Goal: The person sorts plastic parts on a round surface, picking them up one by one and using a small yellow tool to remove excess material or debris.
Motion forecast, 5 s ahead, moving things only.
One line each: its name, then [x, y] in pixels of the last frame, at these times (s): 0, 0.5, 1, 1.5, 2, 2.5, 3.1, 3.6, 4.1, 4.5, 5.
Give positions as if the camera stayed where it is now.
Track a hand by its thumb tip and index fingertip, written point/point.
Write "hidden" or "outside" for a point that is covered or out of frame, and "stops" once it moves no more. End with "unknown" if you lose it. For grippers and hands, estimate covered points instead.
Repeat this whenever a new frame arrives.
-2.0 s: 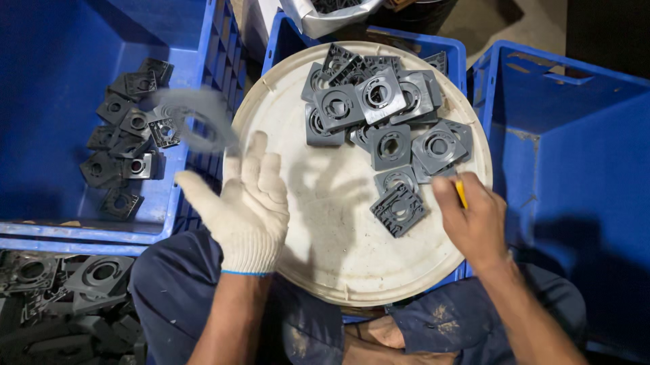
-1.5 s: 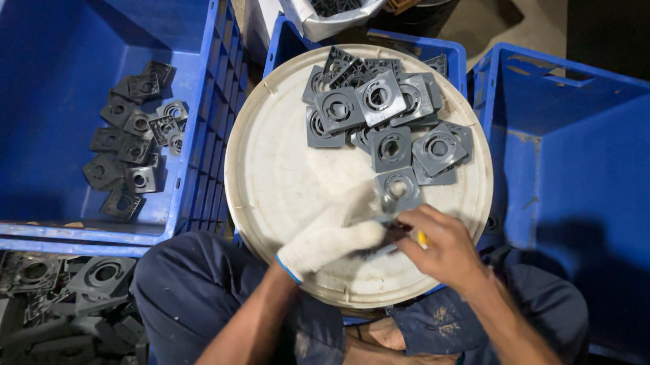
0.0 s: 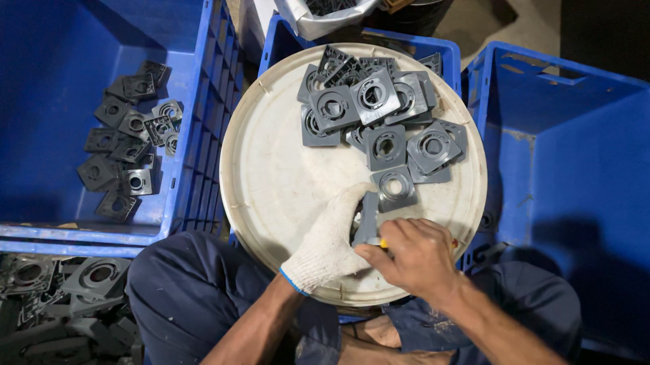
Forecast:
yellow utility knife: [386, 242] [389, 238] [412, 234] [403, 198] [412, 201] [392, 224] [412, 253] [402, 219] [434, 184] [407, 207] [416, 214]
grey square plastic part: [366, 220] [371, 225] [382, 210] [366, 219] [377, 225] [374, 227] [380, 213] [369, 218] [119, 115] [125, 150] [125, 150]
grey square plastic part: [394, 188] [394, 188] [394, 188] [394, 188] [394, 188] [394, 188] [394, 188] [394, 188] [394, 186] [377, 199] [340, 205]
left hand: [375, 251]/[369, 186] [389, 283]/[381, 191] [383, 246]/[362, 167] [394, 266]/[384, 186] [393, 280]/[385, 191] [393, 281]/[380, 189] [368, 207]/[366, 178] [362, 205]/[362, 180] [269, 167]/[275, 153] [385, 234]/[356, 180] [384, 242]/[367, 177]
right hand: [359, 250]/[387, 240] [396, 241]/[391, 234] [385, 234]/[394, 228] [409, 200]/[403, 194] [418, 206]/[413, 195] [408, 239]/[391, 222] [410, 204]/[390, 220] [372, 253]/[405, 218] [410, 185]/[429, 185] [384, 204]/[405, 203] [412, 215]/[415, 199]

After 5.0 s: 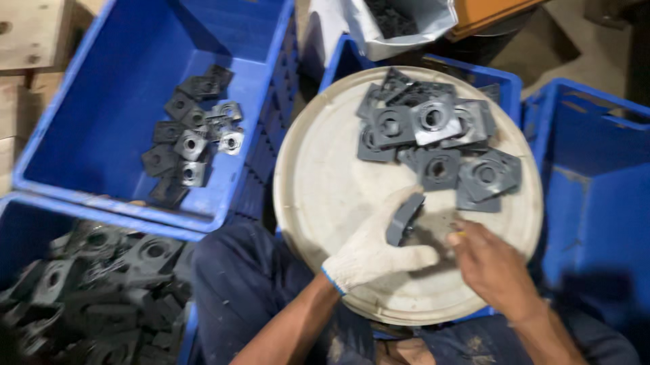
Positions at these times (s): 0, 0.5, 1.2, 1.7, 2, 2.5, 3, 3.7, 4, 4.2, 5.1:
yellow utility knife: [460, 235] [434, 239] [427, 257] [449, 252] [456, 229] [436, 248] [443, 255] [435, 238] [433, 260] [480, 207] [395, 181]
grey square plastic part: [405, 219] [429, 238] [415, 232] [411, 229] [420, 236] [426, 242] [434, 247] [411, 234] [405, 237] [258, 149] hidden
grey ribbed square plastic part: [397, 86] [397, 86] [397, 86] [397, 86] [397, 86] [397, 86] [397, 86] [397, 86] [397, 86] [397, 86] [421, 110]
left hand: [429, 260]/[414, 193] [414, 261]/[419, 207] [410, 258]/[402, 205] [402, 242]/[402, 188] [432, 284]/[425, 207] [431, 300]/[425, 211] [433, 306]/[433, 210] [398, 213]/[399, 202] [392, 218]/[394, 205] [267, 175]/[289, 161] [330, 166]/[316, 157]
right hand: [456, 236]/[459, 220] [400, 260]/[436, 240] [401, 252]/[429, 259] [427, 270]/[435, 235] [456, 242]/[452, 228] [450, 262]/[434, 246] [424, 249]/[421, 256] [407, 268]/[437, 231] [404, 270]/[436, 259] [456, 206]/[469, 206] [370, 193]/[377, 158]

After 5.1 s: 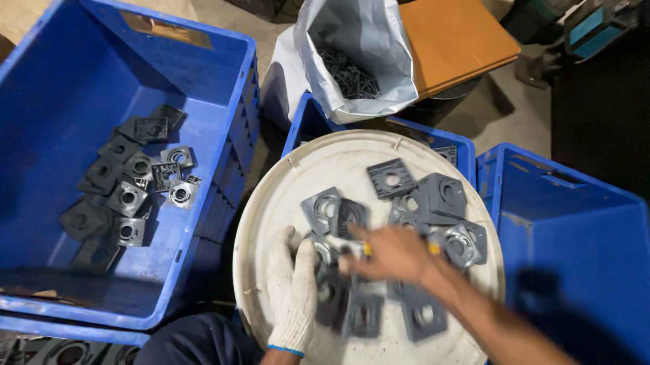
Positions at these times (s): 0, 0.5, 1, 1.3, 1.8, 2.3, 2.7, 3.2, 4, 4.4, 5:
yellow utility knife: [371, 249] [429, 185] [468, 314] [463, 334] [484, 341] [435, 322] [415, 322] [431, 311] [440, 318] [436, 323] outside
grey square plastic part: hidden [398, 224] [410, 303] [418, 299] [402, 328] [378, 322] [398, 332] [404, 342] [408, 344] [408, 344] [404, 338]
grey square plastic part: [330, 296] [325, 304] [319, 327] [315, 344] stops
grey ribbed square plastic part: [391, 179] [377, 190] stops
grey square plastic part: [324, 210] [331, 225] stops
grey ribbed square plastic part: [350, 219] [349, 237] [338, 280] [347, 295] stops
grey square plastic part: [321, 251] [315, 255] [289, 296] [307, 301] stops
grey square plastic part: hidden [421, 213] [417, 274] stops
grey square plastic part: hidden hidden [389, 323] [408, 331] stops
grey square plastic part: hidden hidden [433, 332] [445, 317] stops
grey square plastic part: [469, 241] [454, 248] [488, 285] stops
grey square plastic part: [456, 246] [465, 273] [476, 308] [490, 317] stops
grey square plastic part: [363, 315] outside stops
grey square plastic part: [424, 314] [445, 363] [445, 363] [445, 363] [445, 363] [445, 363] hidden hidden hidden hidden hidden
left hand: [306, 243]/[290, 229] [320, 250]/[307, 234] [339, 274]/[327, 245] [395, 326]/[392, 292] outside/[403, 283] outside/[395, 280] [406, 363]/[401, 286] outside/[417, 301] outside/[419, 302] stops
right hand: [347, 265]/[351, 225] [402, 188]/[417, 170] [438, 298]/[446, 277] [447, 328]/[470, 314] [440, 327]/[435, 313] [440, 337]/[434, 316] [390, 359]/[424, 328] [440, 318]/[434, 309] [448, 334]/[442, 321] [446, 347]/[436, 331] outside/[418, 352]

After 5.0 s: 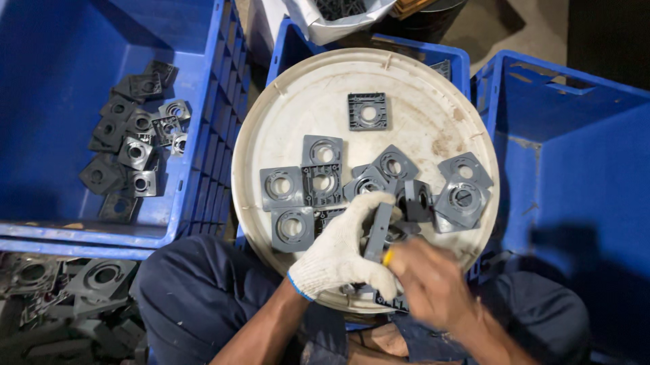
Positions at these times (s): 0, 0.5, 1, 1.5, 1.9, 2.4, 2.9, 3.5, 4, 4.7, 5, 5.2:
yellow utility knife: [389, 258] [425, 220] [410, 218] [396, 232] [396, 245] [395, 231] [397, 243] [412, 206] [389, 223] [396, 222] [358, 209] [428, 207]
grey square plastic part: [378, 232] [386, 229] [372, 227] [380, 234] [377, 225] [379, 234] [377, 226] [362, 211] [356, 214] [118, 131] [119, 161] [119, 161]
grey square plastic part: [327, 221] [327, 221] [327, 221] [327, 221] [327, 221] [327, 221] [327, 221] hidden hidden [327, 230] [336, 216] [385, 214]
left hand: [392, 296]/[391, 202] [400, 277]/[364, 178] [397, 272]/[381, 190] [388, 275]/[386, 202] [384, 263]/[377, 197] [387, 272]/[383, 202] [390, 261]/[370, 190] [348, 198]/[352, 180] [351, 208]/[355, 186] [273, 162]/[264, 142] [318, 183]/[307, 152] [362, 254]/[349, 164]
right hand: [398, 258]/[394, 247] [393, 225]/[390, 231] [403, 230]/[406, 211] [367, 260]/[403, 232] [370, 252]/[405, 245] [365, 257]/[405, 235] [368, 255]/[401, 245] [389, 223]/[414, 205] [363, 247]/[399, 229] [353, 225]/[350, 215] [365, 221]/[360, 191] [384, 214]/[386, 194]

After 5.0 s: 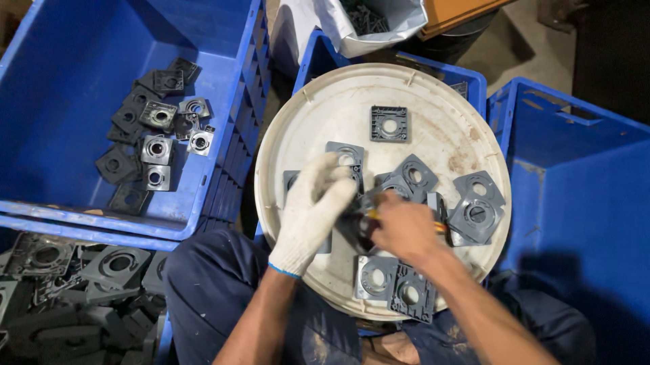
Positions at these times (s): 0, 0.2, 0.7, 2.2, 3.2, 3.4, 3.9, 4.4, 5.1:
yellow utility knife: [378, 215] [451, 217] [419, 221] [411, 234] [426, 219] [411, 227] [411, 235] [435, 235] [412, 221]
grey square plastic part: [360, 220] [414, 220] [388, 228] [394, 235] [395, 228] [394, 233] [398, 237] [399, 226] [385, 214]
left hand: [349, 187]/[336, 156] [396, 258]/[379, 171] [395, 260]/[393, 192] [412, 296]/[402, 201] [421, 274]/[403, 188] [402, 274]/[399, 199] [398, 278]/[400, 210] [410, 272]/[395, 192] [375, 204]/[384, 193]
right hand: [384, 228]/[380, 198] [408, 222]/[408, 202] [393, 247]/[419, 207] [421, 242]/[411, 235] [424, 227]/[424, 213] [387, 261]/[415, 223] [386, 262]/[422, 242] [403, 240]/[415, 236] [382, 250]/[421, 225]

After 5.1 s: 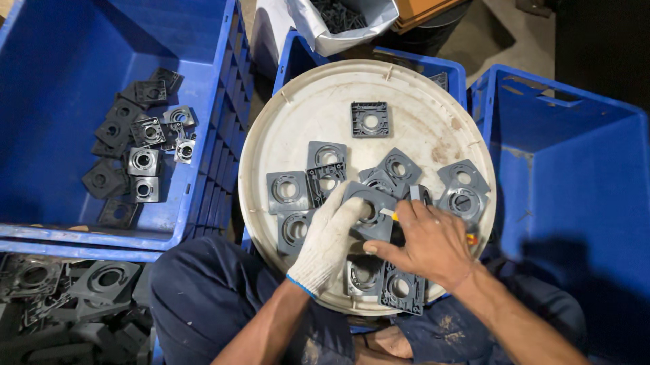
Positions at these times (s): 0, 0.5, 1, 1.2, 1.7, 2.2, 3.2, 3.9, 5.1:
yellow utility knife: [397, 216] [415, 206] [359, 203] [408, 209] [399, 216] [391, 225] [388, 235] [426, 219] [388, 256]
grey square plastic part: [369, 211] [242, 136] [180, 152] stops
grey square plastic part: [295, 231] [295, 231] [334, 226] [369, 210] [376, 224] [381, 227] [378, 217] [366, 215] [388, 226]
left hand: [357, 201]/[367, 190] [239, 162]/[271, 147] [336, 198]/[293, 152] [389, 261]/[356, 170] [385, 251]/[377, 188] [377, 249]/[375, 196] [371, 241]/[368, 189] [375, 247]/[368, 179] [400, 288]/[388, 193]
right hand: [368, 247]/[406, 219] [389, 208]/[406, 217] [329, 214]/[341, 205] [374, 211]/[384, 212] [373, 246]/[398, 207] [363, 249]/[396, 230] [366, 235]/[394, 239] [430, 218]/[419, 209] [395, 261]/[390, 255]

